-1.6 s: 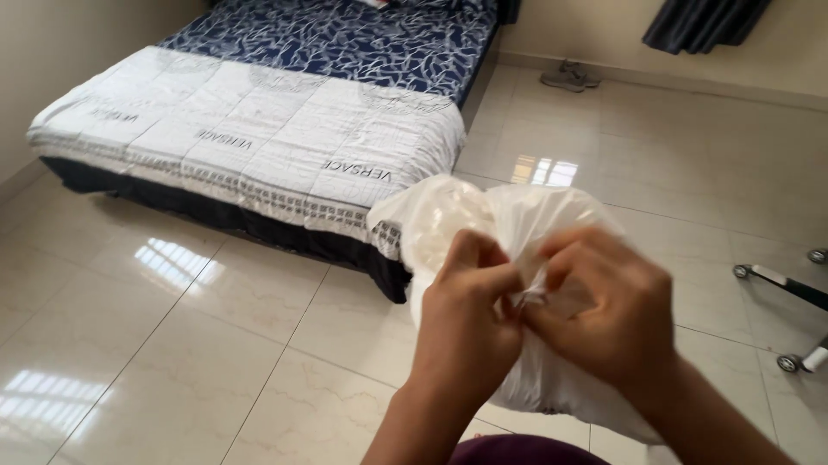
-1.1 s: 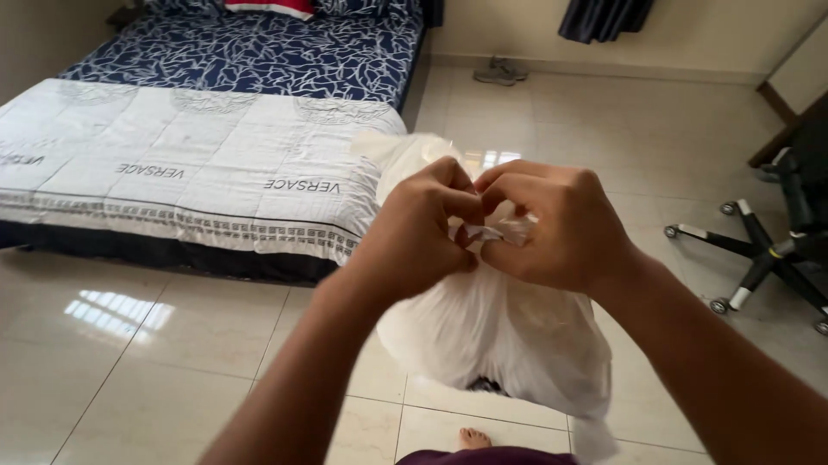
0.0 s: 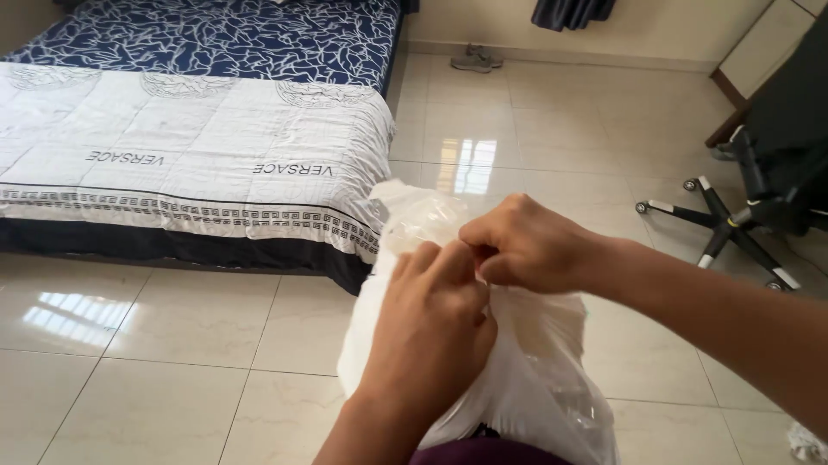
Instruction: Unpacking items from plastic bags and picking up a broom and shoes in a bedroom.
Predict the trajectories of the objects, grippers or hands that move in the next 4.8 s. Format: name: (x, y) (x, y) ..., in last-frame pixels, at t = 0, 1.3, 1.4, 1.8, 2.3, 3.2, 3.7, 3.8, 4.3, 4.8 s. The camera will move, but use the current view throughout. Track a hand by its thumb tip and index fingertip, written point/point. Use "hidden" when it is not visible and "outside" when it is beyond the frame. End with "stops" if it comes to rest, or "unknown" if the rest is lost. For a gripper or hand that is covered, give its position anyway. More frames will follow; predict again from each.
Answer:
knotted white plastic bag: (485, 349) (478, 350) (477, 349) (462, 349) (461, 311) outside outside outside outside hidden
left hand: (481, 304)/(480, 305) (466, 309)/(466, 308) (466, 311)/(464, 315) (471, 322)/(463, 326) (433, 214)/(425, 218) outside outside outside unknown
right hand: (486, 269)/(487, 259) (470, 286)/(478, 281) (476, 289)/(483, 281) (481, 307)/(486, 295) (446, 206)/(452, 199) outside outside outside unknown

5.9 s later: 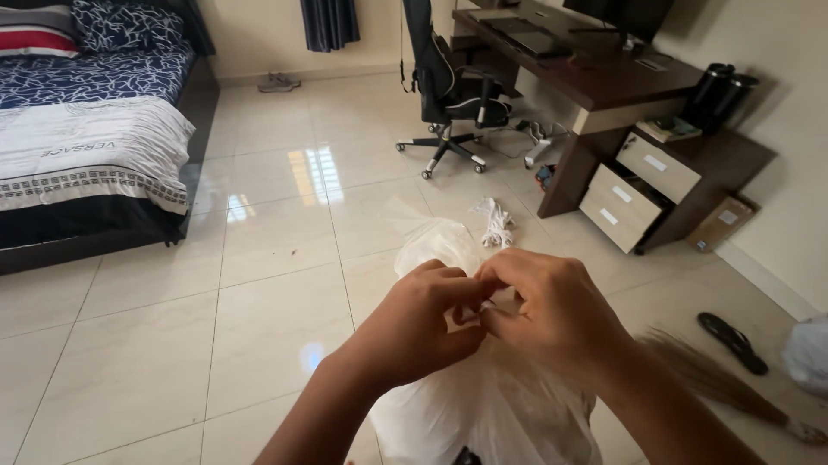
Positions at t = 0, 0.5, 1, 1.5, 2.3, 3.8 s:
knotted white plastic bag: (479, 381) (431, 385) (303, 327) (269, 286) (318, 202) (268, 222)
left hand: (476, 332)/(494, 297) (432, 329)/(430, 328) (336, 304)/(325, 308) (296, 253)/(302, 247) (306, 161)/(296, 158) (198, 213)/(198, 224)
right hand: (481, 307)/(481, 284) (442, 303)/(448, 289) (330, 292)/(321, 289) (323, 251)/(303, 248) (301, 154)/(300, 151) (220, 243)/(210, 205)

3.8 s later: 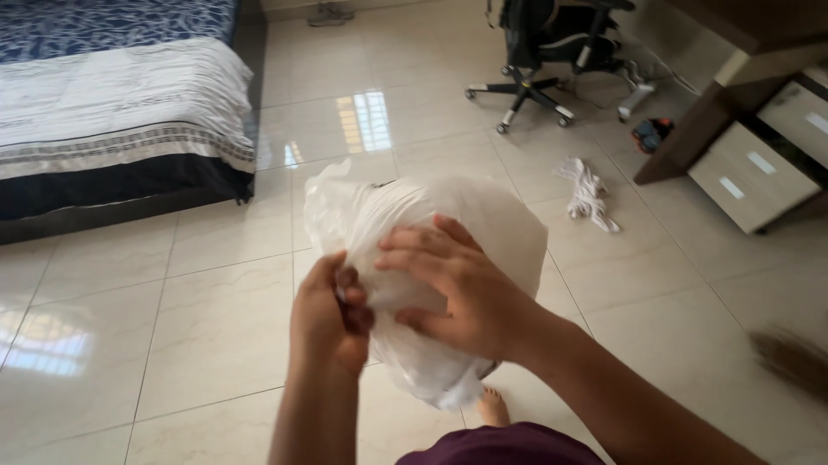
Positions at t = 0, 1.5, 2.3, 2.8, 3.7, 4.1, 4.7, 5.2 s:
knotted white plastic bag: (440, 278) (809, 447) outside outside outside outside outside outside
left hand: (339, 252)/(341, 269) outside outside outside outside outside outside outside
right hand: (396, 323)/(377, 264) outside outside outside outside outside outside outside

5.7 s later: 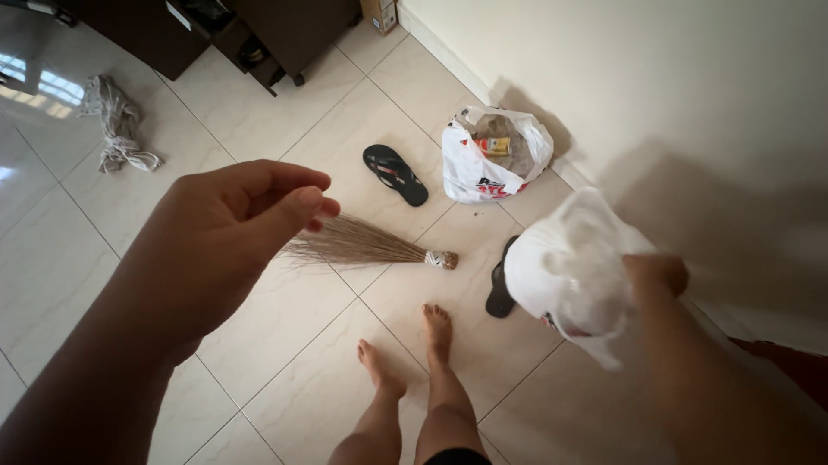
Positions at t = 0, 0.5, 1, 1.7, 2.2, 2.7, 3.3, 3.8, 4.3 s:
knotted white plastic bag: (576, 274) (569, 221) (575, 211) (575, 211) (575, 211) (575, 211) hidden hidden hidden
brown straw hand broom: (366, 245) (366, 245) (366, 245) (353, 217) (352, 223) (143, 276) outside outside outside
left hand: (310, 197)/(320, 188) (340, 197)/(343, 197) (343, 178)/(347, 180) (317, 239)/(318, 238) (332, 235)/(333, 235) (187, 275)/(222, 277) outside outside outside
right hand: (626, 256)/(651, 267) (552, 245)/(554, 244) (497, 279)/(501, 273) (437, 271)/(431, 246) (447, 290)/(448, 277) unknown

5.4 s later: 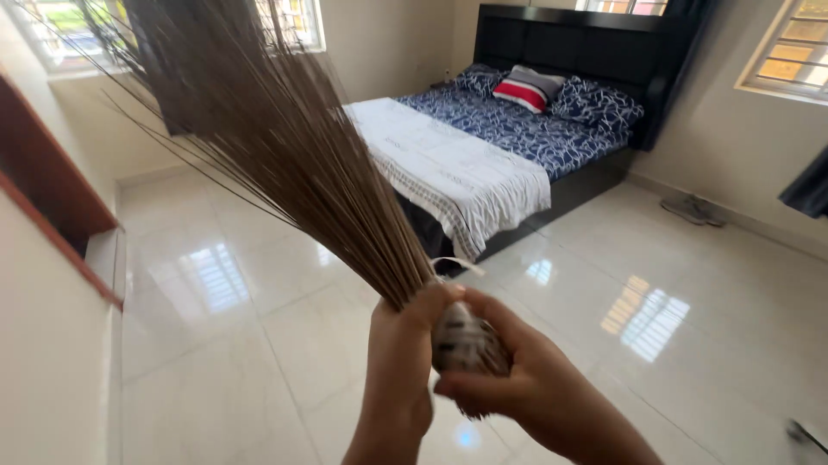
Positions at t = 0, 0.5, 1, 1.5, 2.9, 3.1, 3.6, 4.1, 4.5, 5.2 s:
brown straw hand broom: (330, 181) (330, 161) (290, 170) (299, 219) hidden hidden hidden hidden hidden hidden
left hand: (447, 285)/(447, 287) (403, 176)/(403, 188) (326, 149)/(328, 163) (372, 145)/(365, 156) (603, 102)/(607, 105) (609, 102)/(612, 105) (621, 99)/(622, 102) (650, 86)/(652, 88) (652, 113)/(654, 115) (664, 202)/(665, 203)
right hand: (454, 371)/(457, 298) (377, 202)/(377, 192) (345, 161)/(352, 159) (439, 177)/(448, 185) (688, 182)/(690, 194) (717, 207)/(721, 218) (726, 128)/(728, 136) (736, 124)/(736, 129) (721, 149)/(718, 151) (689, 207)/(684, 209)

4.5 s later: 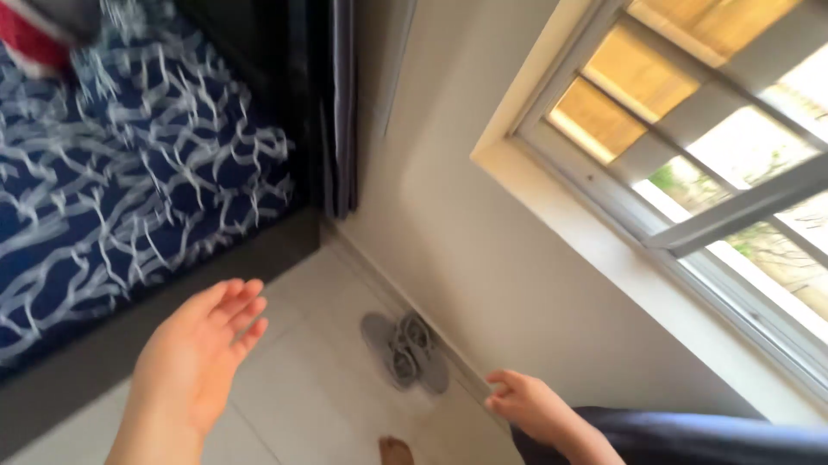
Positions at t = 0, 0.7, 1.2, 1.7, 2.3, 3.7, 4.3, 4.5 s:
pair of light grey sneakers: (405, 351) (405, 351) (445, 385) (349, 426) (323, 248) hidden hidden hidden
left hand: (225, 291)/(243, 290) (341, 448)/(348, 442) outside (364, 444)/(353, 438) (486, 449)/(513, 409) unknown
right hand: (493, 400)/(491, 381) (437, 377)/(433, 365) (458, 392)/(447, 385) (386, 427)/(369, 426) (340, 265)/(309, 211) unknown

